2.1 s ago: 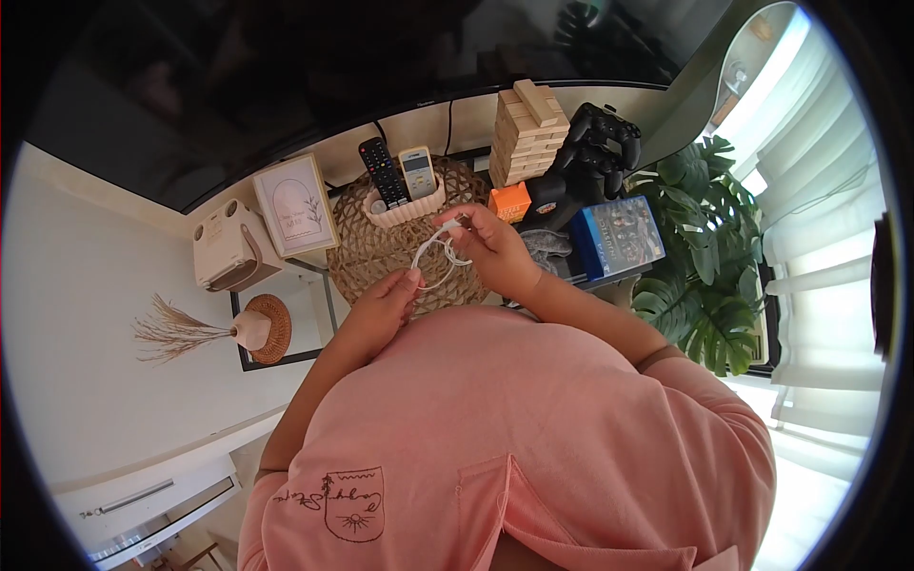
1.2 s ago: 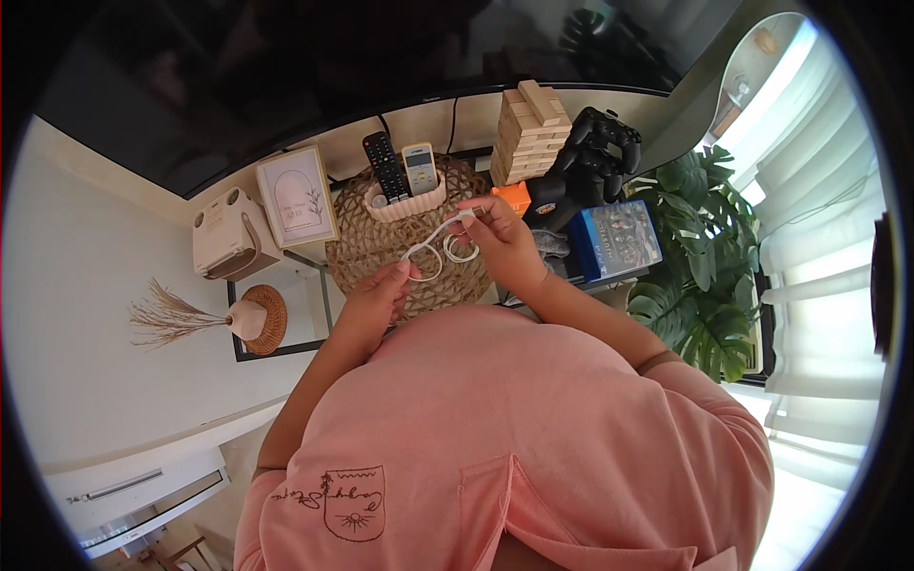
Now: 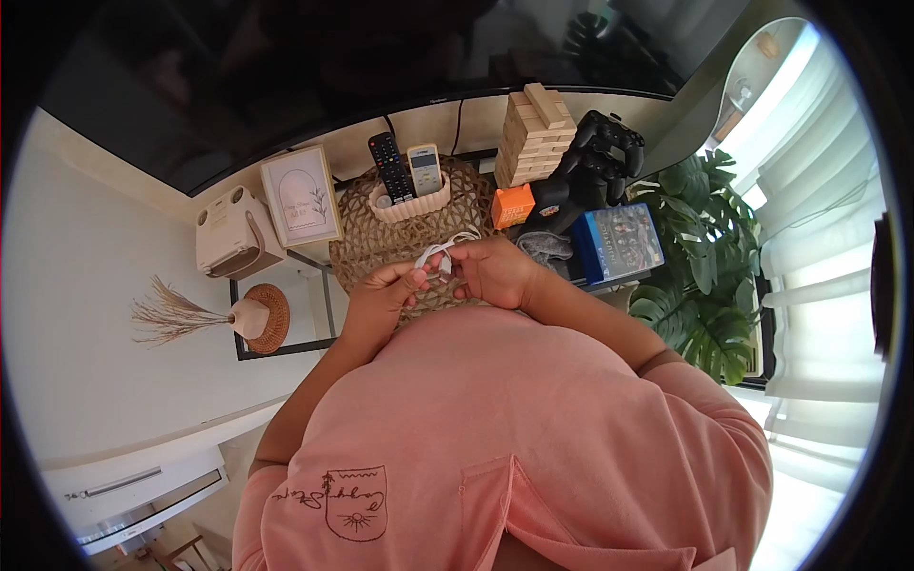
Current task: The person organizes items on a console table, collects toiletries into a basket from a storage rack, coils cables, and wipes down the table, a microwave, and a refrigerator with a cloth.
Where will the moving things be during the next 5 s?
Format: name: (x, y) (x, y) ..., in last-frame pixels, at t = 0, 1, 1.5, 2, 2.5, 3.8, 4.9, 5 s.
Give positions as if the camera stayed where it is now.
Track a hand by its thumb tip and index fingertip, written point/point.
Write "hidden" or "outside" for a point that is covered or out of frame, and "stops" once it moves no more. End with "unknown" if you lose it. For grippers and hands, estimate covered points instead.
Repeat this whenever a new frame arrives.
short white charging cable: (434, 258) (429, 261) (405, 241) (424, 242) stops
long white charging cable: (466, 238) (466, 238) (466, 238) (458, 225) (459, 233) (474, 258) (444, 255) (444, 253)
left hand: (420, 270)/(427, 273) (431, 282)/(425, 268) (412, 258)/(400, 249) (429, 259)/(422, 241) (455, 259)/(455, 246) (438, 252)/(455, 261) (424, 252)/(436, 253) (423, 251)/(436, 251)
right hand: (448, 251)/(432, 260) (442, 284)/(443, 288) (483, 256)/(472, 242) (471, 257)/(470, 253) (470, 250)/(467, 248) (499, 215)/(494, 196) (456, 252)/(447, 223) (457, 244)/(455, 208)

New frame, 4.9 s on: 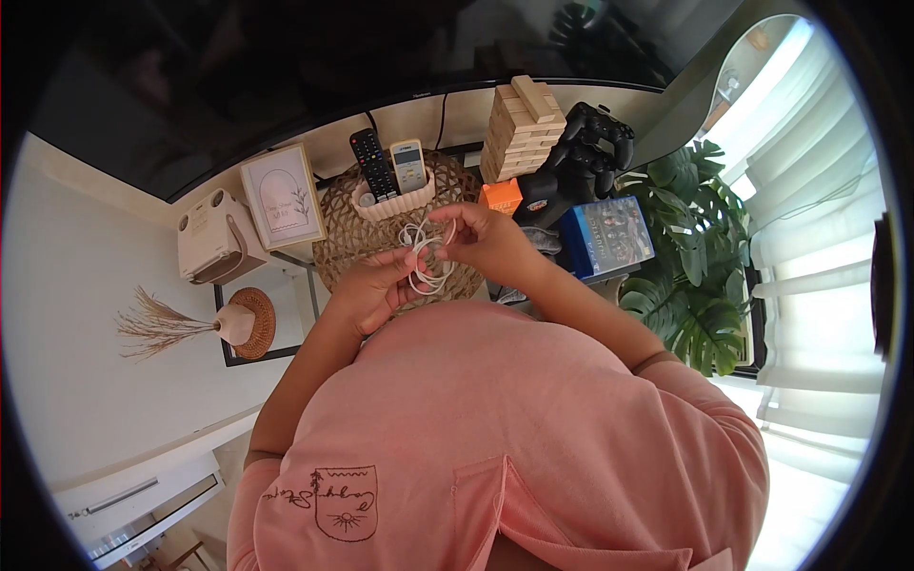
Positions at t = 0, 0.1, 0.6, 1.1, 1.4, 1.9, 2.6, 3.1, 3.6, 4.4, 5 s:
long white charging cable: (431, 264) (432, 262) (429, 262) (417, 243) (415, 235) (420, 244) (422, 240) (420, 261) (412, 263) (419, 266) (429, 261)
left hand: (410, 254)/(423, 255) (409, 253)/(422, 252) (406, 253)/(421, 251) (390, 239)/(403, 239) (388, 236)/(401, 234) (401, 242)/(410, 243) (411, 244)/(417, 238) (436, 254)/(437, 257) (425, 257)/(426, 254) (426, 282)/(427, 270) (431, 274)/(429, 267)
right hand: (443, 254)/(433, 223) (444, 245)/(441, 208) (448, 255)/(437, 260) (471, 251)/(466, 246) (469, 246)/(463, 252) (461, 258)/(444, 241) (446, 239)/(443, 237) (444, 256)/(445, 249) (436, 256)/(436, 247) (444, 244)/(447, 244) (454, 240)/(461, 238)

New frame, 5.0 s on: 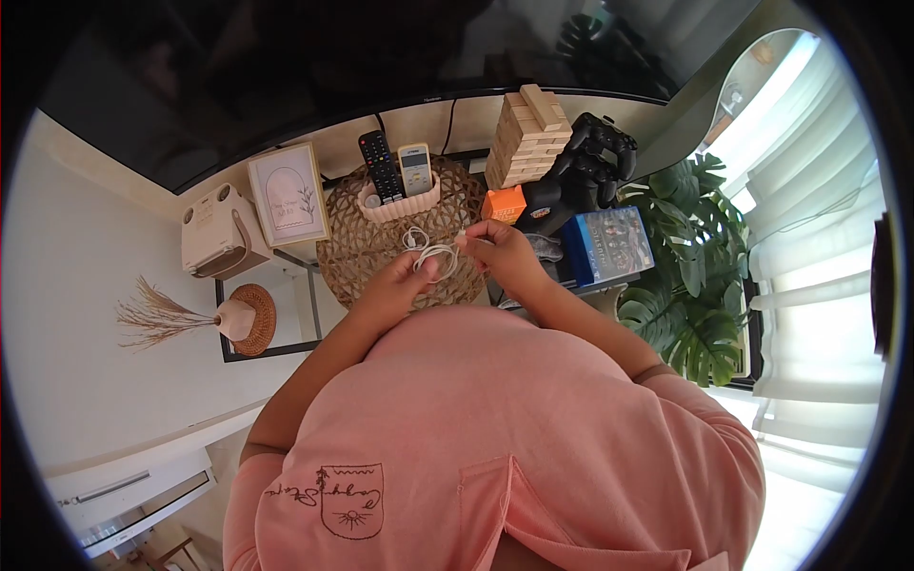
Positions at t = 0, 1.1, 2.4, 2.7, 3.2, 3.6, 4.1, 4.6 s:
long white charging cable: (436, 261) (438, 260) (432, 254) (434, 257) (454, 268) (464, 257) stops
grey cleaning cloth: (546, 253) (546, 253) (546, 253) (546, 253) (546, 253) (546, 253) (546, 253) (497, 252)
left hand: (435, 276)/(433, 269) (425, 272)/(422, 261) (418, 247)/(426, 243) (420, 249)/(427, 247) (448, 285)/(456, 282) (416, 253)/(410, 243) (387, 244)/(373, 221) (263, 177)/(245, 171)
right hand: (459, 243)/(466, 242) (472, 238)/(467, 234) (446, 247)/(437, 238) (448, 251)/(447, 253) (464, 262)/(468, 266) (477, 248)/(480, 250) (497, 254)/(496, 235) (529, 272)/(528, 251)

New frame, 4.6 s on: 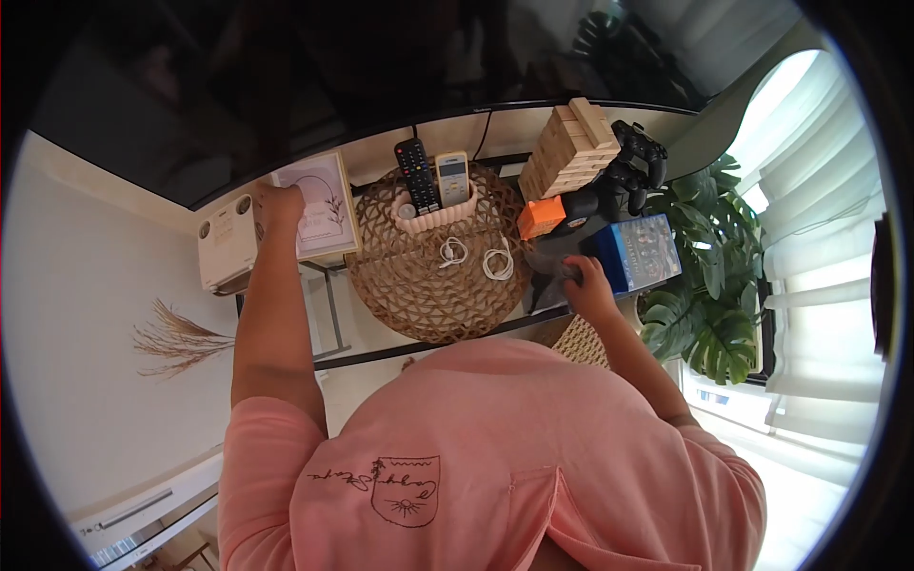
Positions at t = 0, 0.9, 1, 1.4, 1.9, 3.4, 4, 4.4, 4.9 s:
wooden picture frame: (317, 207) (290, 342) (284, 379) (269, 421) (264, 426) (259, 364) (316, 264) stops
grey cleaning cloth: (551, 271) (340, 296) (298, 253) (318, 208) (281, 222) (340, 379) (389, 381) (374, 374) (366, 373)
left hand: (287, 187)/(265, 180) (253, 379)/(239, 362) (253, 411)/(241, 399) (251, 451)/(243, 442) (248, 455)/(242, 448) (238, 395)/(234, 381) (288, 283)/(283, 267) (298, 292)/(285, 270) (310, 307)/(293, 283)
right hand: (570, 284)/(568, 263) (397, 270)/(397, 241) (356, 232)/(351, 205) (329, 222)/(333, 197) (298, 237)/(291, 218) (398, 372)/(372, 369) (438, 379)/(427, 352) (429, 372)/(416, 345) (422, 371)/(409, 344)

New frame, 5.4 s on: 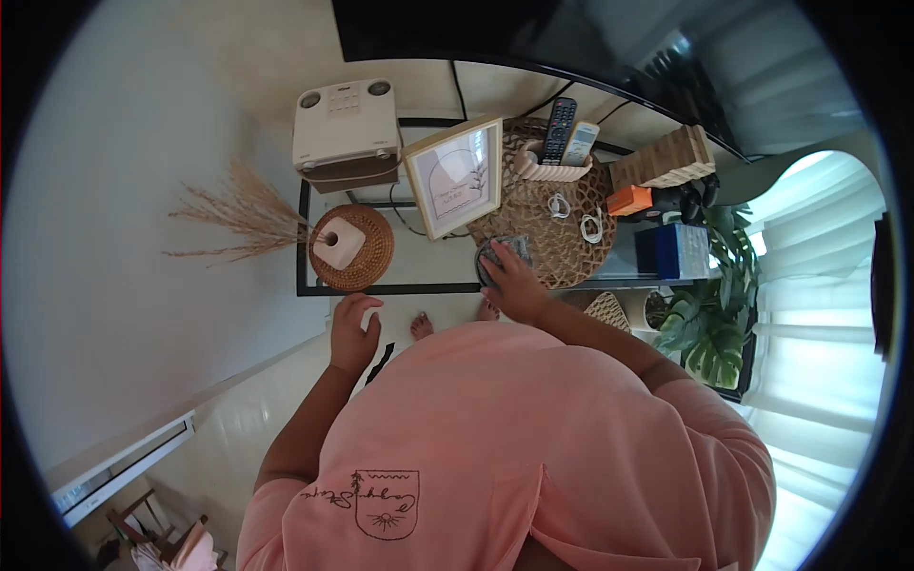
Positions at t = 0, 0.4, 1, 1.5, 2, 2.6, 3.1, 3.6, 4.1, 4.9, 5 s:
grey cleaning cloth: (503, 258) (491, 259) (463, 273) (615, 299) (638, 242) (642, 251) (599, 345) (613, 432) (602, 392) (561, 360) (562, 347)
lidded wicker basket: (603, 311) (603, 311) (603, 311) (603, 311) (603, 311) (603, 311) (603, 311) (603, 311) (600, 342) (559, 309) (559, 291)
left hand: (378, 320)/(377, 303) (368, 292)/(305, 262) (361, 322)/(347, 303) (411, 309)/(422, 293) (517, 310)/(532, 281) (529, 322)/(533, 289) (543, 368)/(550, 346) (570, 408)/(574, 395) (573, 351)/(564, 333) (522, 315)/(500, 307) (526, 306)/(501, 304)
right hand: (486, 288)/(483, 258) (476, 295)/(472, 262) (467, 314)/(446, 294) (614, 312)/(609, 293) (624, 249)/(631, 228) (642, 267)/(640, 246) (606, 358)/(598, 340) (617, 426)/(614, 429) (602, 381)/(612, 377) (561, 351)/(571, 345) (562, 338)/(571, 328)

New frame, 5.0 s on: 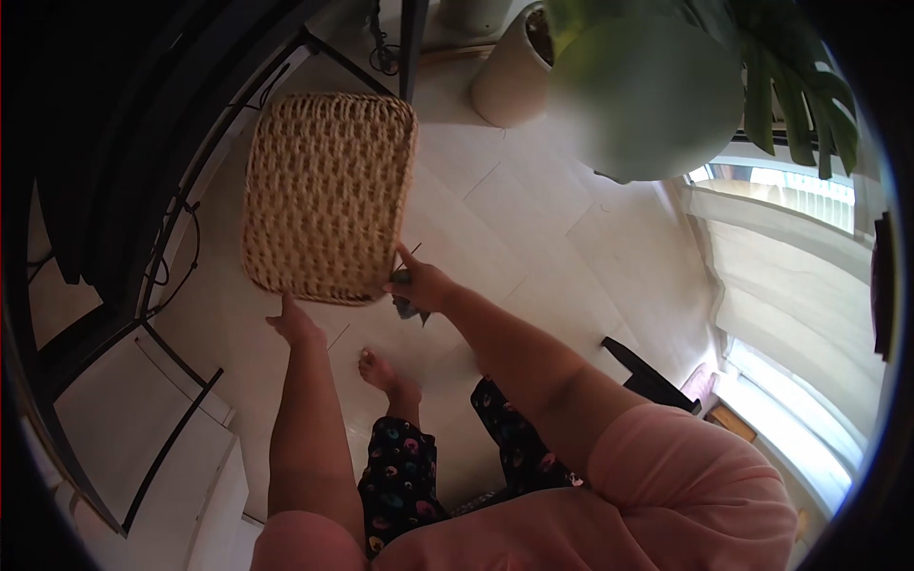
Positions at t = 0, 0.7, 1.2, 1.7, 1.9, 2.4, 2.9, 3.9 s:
grey cleaning cloth: (408, 295) (509, 330) (504, 443) outside outside outside outside outside
lidded wicker basket: (330, 198) (287, 144) (268, 164) (268, 164) (268, 164) (268, 164) hidden hidden
left hand: (289, 291)/(267, 320) (262, 231)/(234, 240) (481, 509)/(444, 441) outside outside outside outside outside
right hand: (390, 283)/(406, 235) (499, 340)/(506, 302) (507, 447)/(489, 411) unknown

